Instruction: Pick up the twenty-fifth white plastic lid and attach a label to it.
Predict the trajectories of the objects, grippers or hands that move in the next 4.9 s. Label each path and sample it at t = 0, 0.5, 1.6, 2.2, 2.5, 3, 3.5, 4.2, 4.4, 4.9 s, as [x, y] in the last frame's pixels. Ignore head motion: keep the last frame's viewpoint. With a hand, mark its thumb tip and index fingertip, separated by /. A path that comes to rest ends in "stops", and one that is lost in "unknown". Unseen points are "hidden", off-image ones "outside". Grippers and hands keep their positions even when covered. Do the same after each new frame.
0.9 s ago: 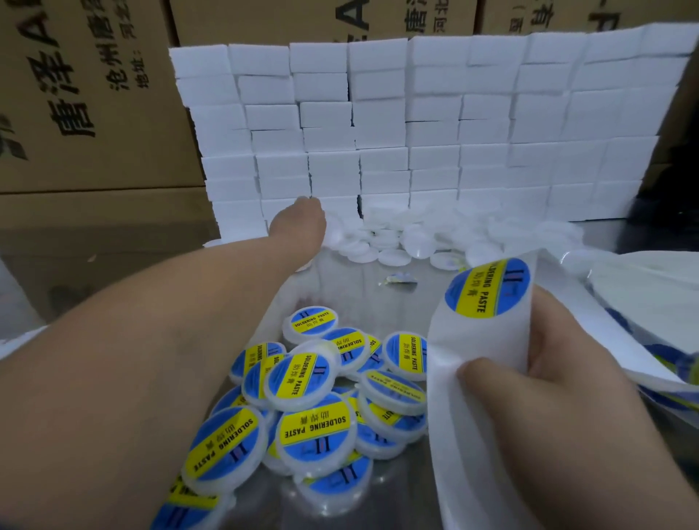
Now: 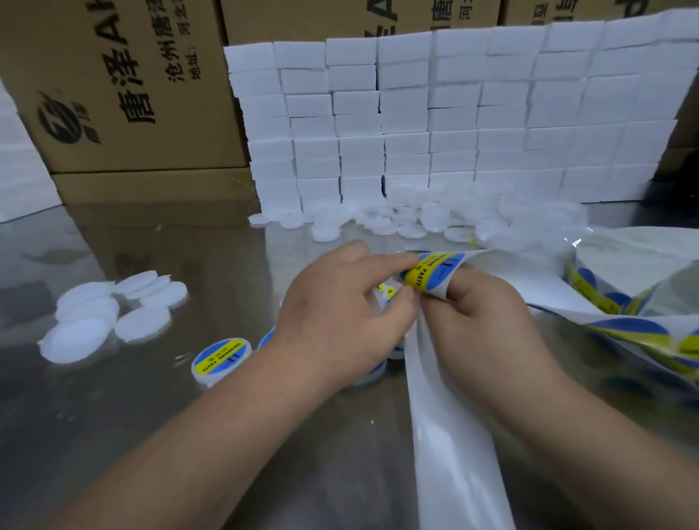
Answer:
white plastic lid: hidden [359, 321] [303, 307] [314, 302] [320, 299] [331, 294] [305, 252] [353, 284] stops
round blue and yellow label: [434, 271] [406, 297] [323, 246] [366, 253] [375, 261] [396, 278] [412, 244] [360, 287] [359, 288] [355, 285]
white label backing strip: [442, 399] [449, 414] [423, 406] [493, 385] [451, 397] [476, 397] [495, 389] [476, 406] [475, 407] [470, 407]
left hand: [413, 285]/[438, 254] [425, 327]/[410, 297] [312, 236]/[308, 278] [348, 246]/[316, 310] [362, 252]/[330, 299] [391, 300]/[340, 304] [325, 236]/[328, 218] [338, 244]/[377, 242] [371, 274]/[379, 243] [368, 258]/[377, 242]
right hand: [413, 290]/[382, 289] [406, 316]/[389, 325] [389, 306]/[402, 332] [472, 256]/[470, 193] [415, 285]/[390, 302] [413, 271]/[402, 277] [436, 242]/[424, 247] [386, 294]/[366, 287] [384, 296]/[363, 288] [385, 298]/[362, 293]

